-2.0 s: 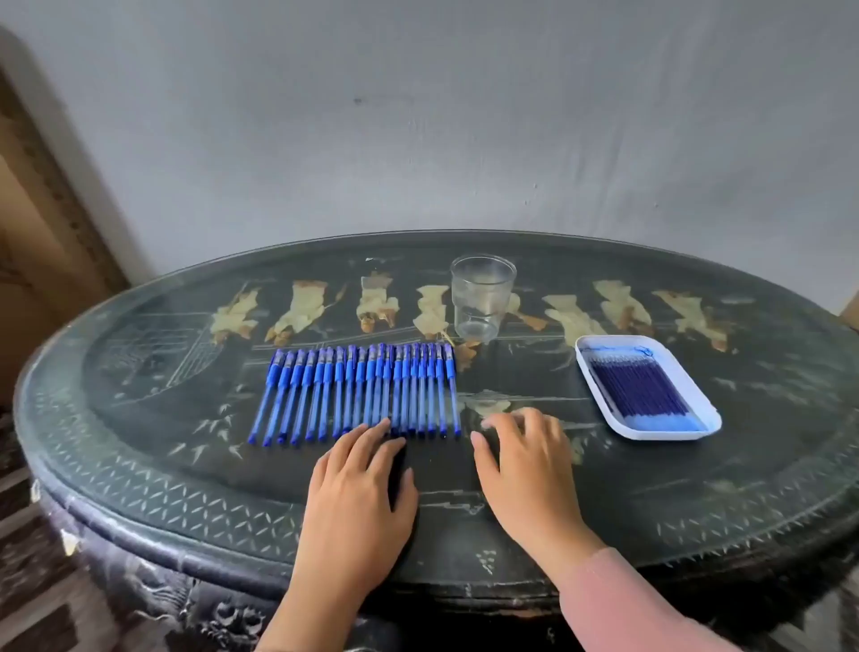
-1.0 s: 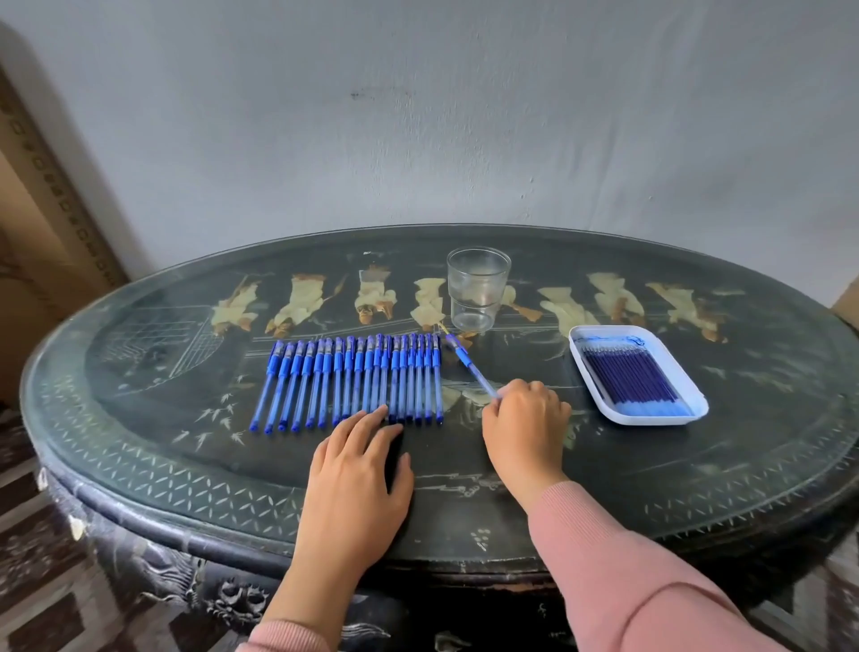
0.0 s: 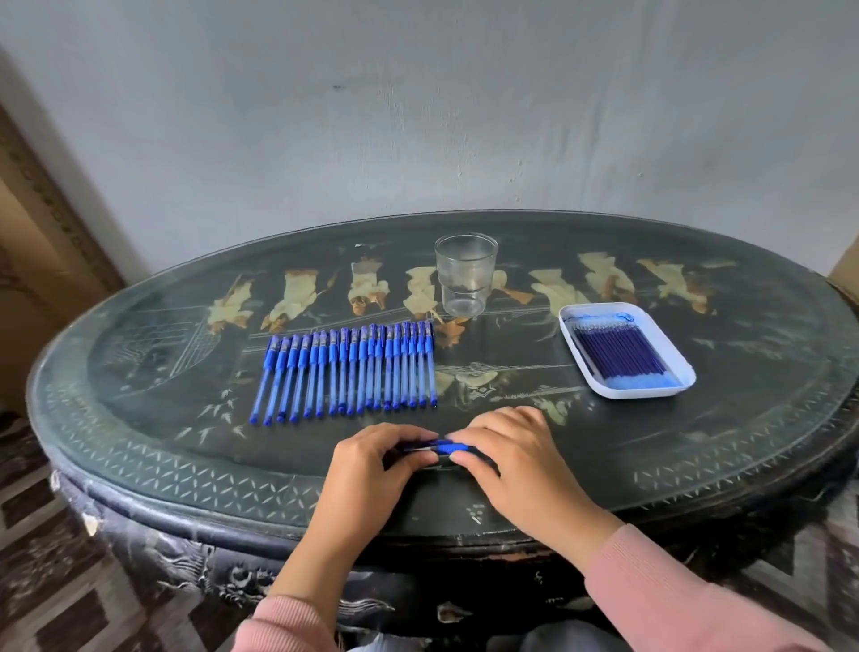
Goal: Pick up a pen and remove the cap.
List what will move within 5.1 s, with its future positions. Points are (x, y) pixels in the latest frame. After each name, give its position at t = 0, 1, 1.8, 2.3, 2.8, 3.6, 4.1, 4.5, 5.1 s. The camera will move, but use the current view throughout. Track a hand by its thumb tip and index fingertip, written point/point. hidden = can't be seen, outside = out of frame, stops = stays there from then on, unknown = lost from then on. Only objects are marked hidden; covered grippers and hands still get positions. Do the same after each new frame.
blue pen with clear barrel: (472, 449) (495, 436) (502, 430) (492, 434) (490, 437) (488, 438) (488, 439) (492, 434) (498, 426)
blue pen cap: (417, 446) (401, 423) (418, 430) (423, 422) (427, 414) stops
small silver pen tip cone: hidden (440, 428) (448, 421) (443, 428) (440, 439) (436, 436) (438, 438) (403, 420) (427, 434)
left hand: (432, 462)/(436, 440) (399, 426)/(404, 430) (424, 447)/(422, 430) (445, 452)/(442, 424) (435, 427)/(429, 458) (449, 452)/(438, 420) (439, 447)/(434, 444) (408, 426)/(403, 428) (425, 448)/(436, 428)
right hand: (455, 453)/(450, 442) (480, 435)/(475, 437) (482, 434)/(481, 428) (478, 434)/(468, 427) (471, 440)/(464, 441) (473, 441)/(463, 435) (472, 440)/(461, 438) (478, 437)/(469, 430) (489, 429)/(481, 424)

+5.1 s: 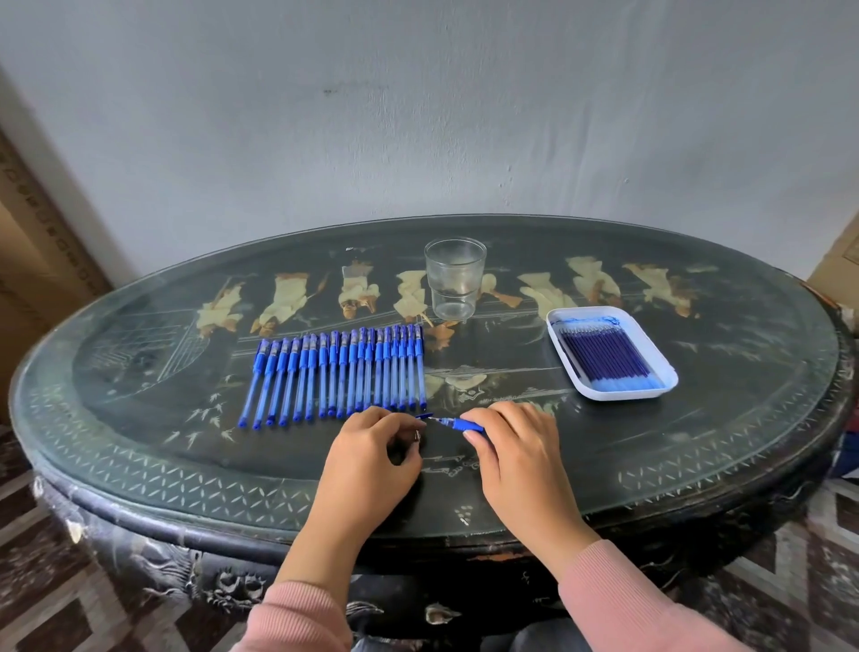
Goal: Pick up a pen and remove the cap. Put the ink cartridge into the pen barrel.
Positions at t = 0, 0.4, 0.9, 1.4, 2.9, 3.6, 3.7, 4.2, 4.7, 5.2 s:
blue pen with clear barrel: (486, 429) (487, 430) (486, 428) (445, 419) (419, 410) (406, 399) (406, 400) (406, 404) (407, 404) (415, 415)
small silver pen tip cone: (416, 437) (426, 437) (438, 438) stops
light blue ink cartridge: hidden hidden hidden (471, 366) hidden (533, 362) stops
left hand: (414, 451)/(425, 431) (413, 454)/(425, 415) (416, 451)/(419, 418) (437, 459)/(430, 433) (419, 446)/(417, 430) (409, 428)/(404, 413) (410, 429)/(406, 413) (409, 433)/(403, 417) (409, 434)/(404, 418) (416, 439)/(416, 420)
right hand: (477, 432)/(469, 426) (476, 433)/(469, 428) (473, 430)/(468, 423) (451, 404)/(450, 401) (524, 328)/(521, 323) (549, 332)/(546, 328) (582, 344)/(576, 349) (584, 359)/(588, 373) (591, 356)/(596, 370) (481, 338)/(475, 327)

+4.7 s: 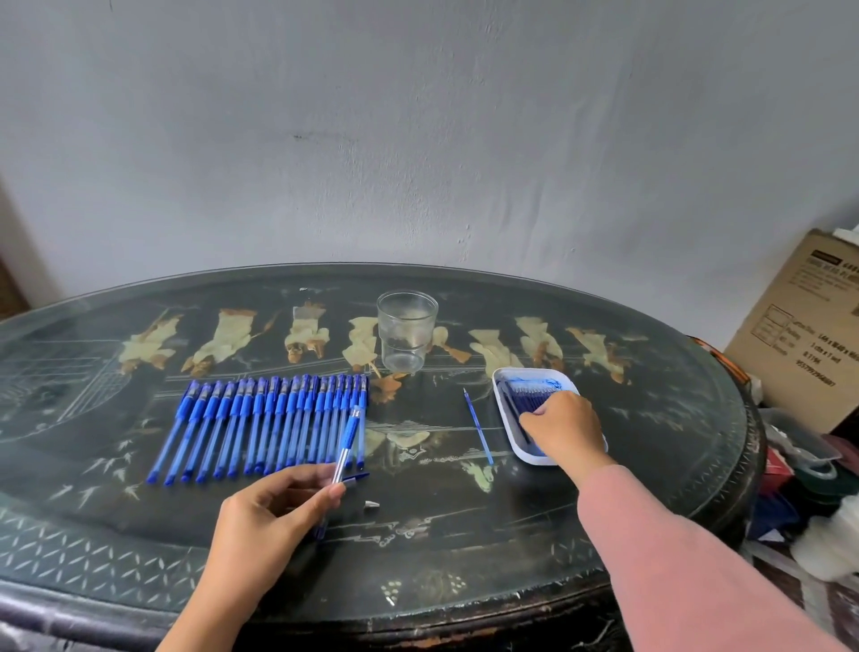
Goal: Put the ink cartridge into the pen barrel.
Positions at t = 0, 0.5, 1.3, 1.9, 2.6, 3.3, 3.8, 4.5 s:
blue pen with clear barrel: (341, 465) (348, 479) (351, 487) (347, 478) (341, 472) (356, 488) stops
small silver pen tip cone: (372, 504) (372, 504) (372, 504) (372, 504) (371, 499) (399, 425) (400, 440) (399, 432)
dark blue ink cartridge: hidden (438, 373) (419, 370) (376, 399) (361, 416) hidden hidden hidden
left hand: (340, 500)/(337, 481) (347, 505)/(348, 485) (349, 510)/(349, 494) (345, 505)/(344, 488) (338, 501)/(337, 484) (350, 512)/(352, 496) stops
right hand: (532, 419)/(536, 433) (423, 400)/(418, 388) (407, 391)/(404, 383) (364, 420)/(360, 423) (370, 498)/(371, 498) (405, 424)/(390, 420) (403, 436)/(391, 445) (402, 440)/(389, 427)

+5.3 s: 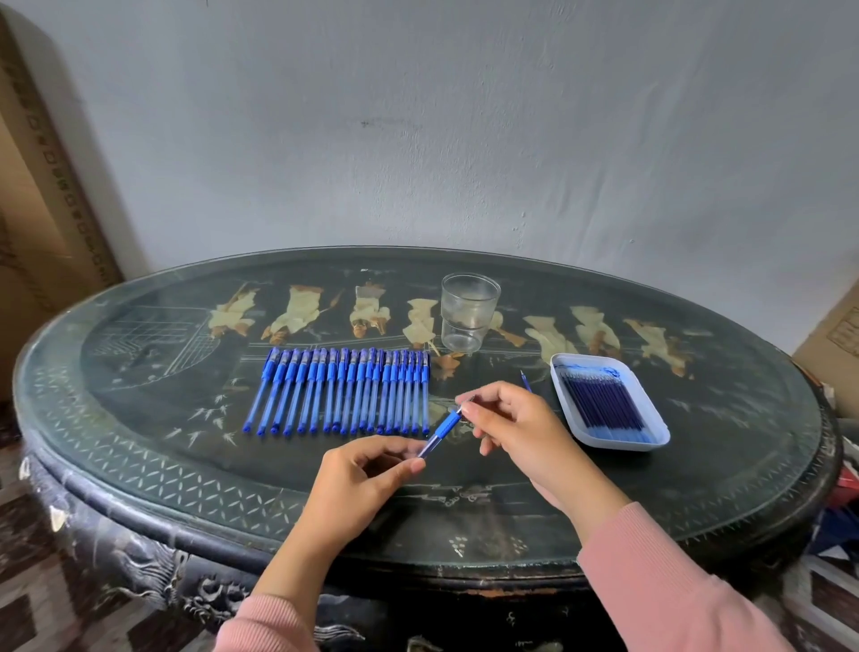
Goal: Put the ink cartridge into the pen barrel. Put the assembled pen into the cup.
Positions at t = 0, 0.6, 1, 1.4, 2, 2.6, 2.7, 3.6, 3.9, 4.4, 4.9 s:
blue pen with clear barrel: (427, 449) (426, 448) (426, 448) (422, 446) (382, 409) (403, 423) (406, 425) (403, 424) (403, 426) (404, 424) (446, 375)
blue pen cap: hidden hidden hidden hidden (405, 449) (451, 335) (447, 343) (427, 370) (427, 374) (428, 378) (484, 325)
small silver pen tip cone: (464, 407) (463, 407) (463, 406) (434, 383) (393, 349) (429, 372) (434, 376) hidden hidden hidden hidden
left hand: (420, 468)/(424, 454) (420, 468)/(424, 456) (421, 466)/(422, 454) (416, 466)/(418, 451) (379, 434)/(381, 419) (398, 444)/(400, 428) (400, 446)/(402, 428) (395, 448)/(397, 435) (394, 450)/(396, 441) (391, 449)/(394, 441) (393, 429)/(395, 417)
right hand: (461, 407)/(454, 405) (459, 407)/(454, 406) (458, 400)/(461, 414) (447, 397)/(467, 416) (411, 456)/(411, 443) (452, 343)/(443, 316) (447, 350)/(437, 323) (424, 382)/(411, 354) (423, 386)/(411, 360) (421, 389)/(406, 366) (471, 344)/(484, 303)

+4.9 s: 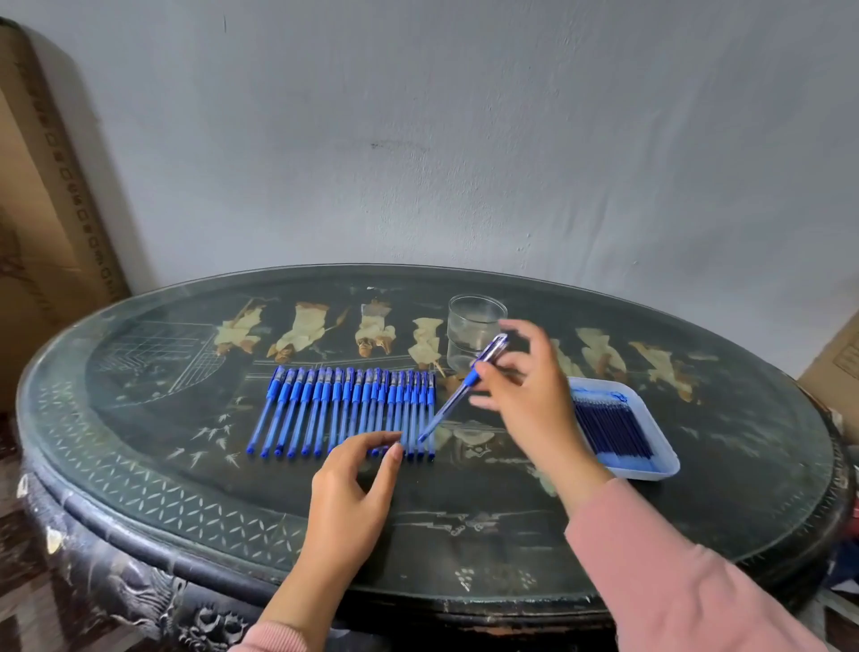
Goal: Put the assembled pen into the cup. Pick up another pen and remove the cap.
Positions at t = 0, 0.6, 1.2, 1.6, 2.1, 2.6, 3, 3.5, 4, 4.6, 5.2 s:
blue pen with clear barrel: (454, 399) (499, 301) (491, 335) (470, 327) stops
blue pen cap: (493, 350) (522, 265) (506, 300) (474, 290) stops
blue pen with clear barrel: (431, 413) (431, 413) (431, 413) (431, 413) (433, 412) (451, 409) (483, 450) (473, 488) (478, 492) stops
blue pen cap: (431, 380) (431, 380) (431, 380) (431, 380) (431, 380) (435, 382) (443, 423) (414, 478) (421, 488) (419, 486) (413, 485)
left hand: (399, 454)/(401, 442) (400, 477)/(384, 451) (400, 478)/(384, 448) (399, 475)/(382, 447) (400, 485)/(381, 448) (401, 477)/(381, 445) (410, 469)/(391, 430) (423, 492)/(428, 469) (435, 498)/(434, 483) (431, 483)/(432, 487) (427, 477)/(432, 490)
right hand: (479, 369)/(493, 328) (521, 278)/(524, 261) (509, 322)/(510, 285) (492, 371)/(492, 359) (431, 417)/(444, 419) (454, 424)/(457, 427) (497, 474)/(490, 461) (458, 498)/(461, 475) (446, 500)/(446, 493) (449, 496)/(450, 496) (448, 496)/(447, 484)

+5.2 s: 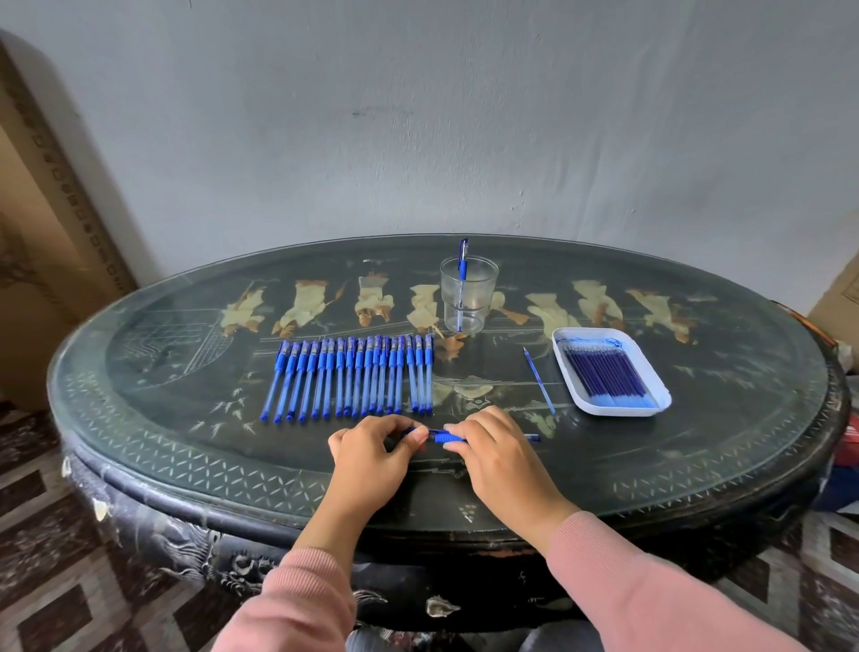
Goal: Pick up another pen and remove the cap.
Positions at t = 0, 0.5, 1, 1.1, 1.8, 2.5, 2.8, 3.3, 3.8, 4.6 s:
blue pen with clear barrel: (478, 437) (477, 438) (474, 436) (475, 437) (477, 432) (490, 429) (496, 426) (488, 430) (480, 439) (480, 441)
blue pen cap: (413, 434) (410, 435) (415, 435) (414, 436) (411, 431) (392, 421) (411, 425) (418, 435) hidden hidden
left hand: (427, 427)/(431, 437) (419, 423)/(423, 440) (437, 431)/(432, 443) (434, 426)/(427, 459) (430, 424)/(435, 432) (384, 413)/(394, 435) (410, 438)/(415, 426) (418, 445)/(424, 425) (433, 448)/(433, 442) (427, 436)/(422, 460)
right hand: (448, 443)/(447, 433) (446, 442)/(447, 429) (447, 441)/(451, 443) (448, 440)/(453, 444) (449, 440)/(448, 428) (476, 424)/(474, 434) (472, 423)/(471, 428) (464, 434)/(462, 432) (451, 443)/(450, 443) (452, 440)/(456, 447)

